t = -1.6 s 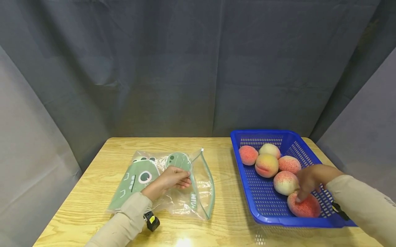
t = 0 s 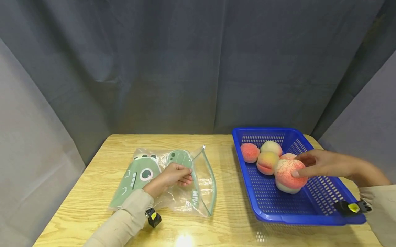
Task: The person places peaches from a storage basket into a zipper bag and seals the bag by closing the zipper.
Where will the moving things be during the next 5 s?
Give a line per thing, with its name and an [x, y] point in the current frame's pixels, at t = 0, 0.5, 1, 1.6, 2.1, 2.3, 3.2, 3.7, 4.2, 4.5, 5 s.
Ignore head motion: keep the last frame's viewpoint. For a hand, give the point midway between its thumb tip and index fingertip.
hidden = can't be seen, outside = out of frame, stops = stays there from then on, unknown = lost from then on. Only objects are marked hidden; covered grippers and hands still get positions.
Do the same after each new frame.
red and cream speckled peach: [291, 174] [253, 158] [224, 164] [210, 169] [205, 170] stops
right hand: [296, 167] [261, 154] [231, 162] [216, 168] [211, 167] [210, 168] [213, 165] [214, 164] [216, 152] [235, 139] [279, 142]

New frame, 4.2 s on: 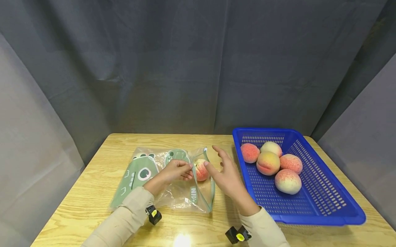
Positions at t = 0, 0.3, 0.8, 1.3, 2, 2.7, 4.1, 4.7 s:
cream peach with pink speckles: [288, 182] [288, 182] [288, 182] [288, 182] [288, 182] [286, 172] [259, 162] [229, 172]
right hand: [215, 152] [235, 140] [278, 143] [287, 171] [288, 180] [287, 171] [262, 161] [234, 170]

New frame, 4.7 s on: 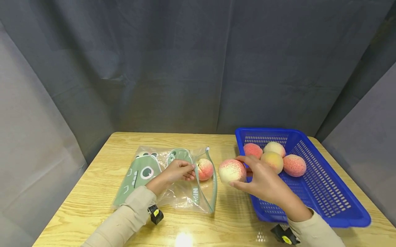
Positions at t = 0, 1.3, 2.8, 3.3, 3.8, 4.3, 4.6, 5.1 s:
clear zipper bag with green dinosaur print: [168, 179] [167, 179] [167, 179] [166, 178] [164, 175] [152, 162] [151, 163] [157, 169]
red and cream speckled peach: [204, 169] [204, 169] [201, 167] [196, 167] [180, 166] hidden hidden hidden
cream peach with pink speckles: [232, 172] [207, 184] [201, 187] [194, 186] [179, 181] [157, 174] [158, 179] [163, 185]
left hand: [202, 168] [201, 168] [201, 167] [194, 163] [175, 147] [153, 123] [151, 121] [165, 130]
right hand: [237, 170] [216, 180] [218, 182] [214, 179] [204, 169] [189, 156] [196, 154] [197, 163]

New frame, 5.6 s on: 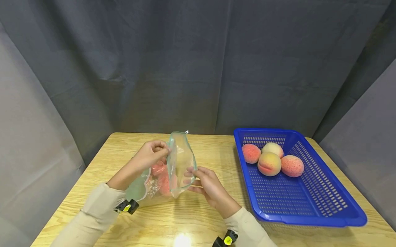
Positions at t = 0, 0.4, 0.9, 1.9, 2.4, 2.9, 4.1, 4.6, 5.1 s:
clear zipper bag with green dinosaur print: [160, 173] [159, 172] [152, 159] [166, 175] [169, 178] [171, 179] [171, 177] stops
cream peach with pink speckles: [167, 184] [168, 183] [152, 175] hidden hidden hidden hidden hidden hidden
left hand: [176, 151] [172, 172] [149, 139] [201, 188] [205, 203] [214, 171] [191, 172] [198, 168] [201, 167]
right hand: [196, 168] [198, 166] [194, 165] [219, 174] [222, 175] [222, 175] [223, 177] [223, 178] [228, 171]

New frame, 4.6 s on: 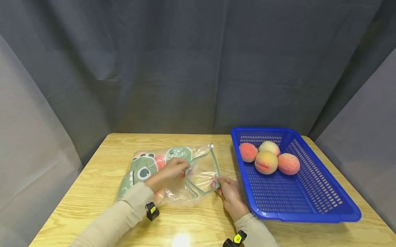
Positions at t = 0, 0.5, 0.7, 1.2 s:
right hand: [220, 177] [226, 170] [224, 167] [239, 148]

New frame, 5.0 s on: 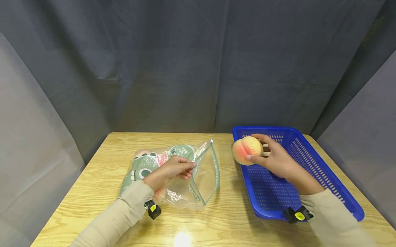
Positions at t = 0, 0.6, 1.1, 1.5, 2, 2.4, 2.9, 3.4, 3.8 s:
yellow peach with red crease: [247, 150] [222, 161] [211, 168] [210, 168] [208, 169] stops
right hand: [253, 145] [230, 157] [220, 164] [219, 163] [219, 163] [221, 164] [222, 164] [221, 160] [226, 146]

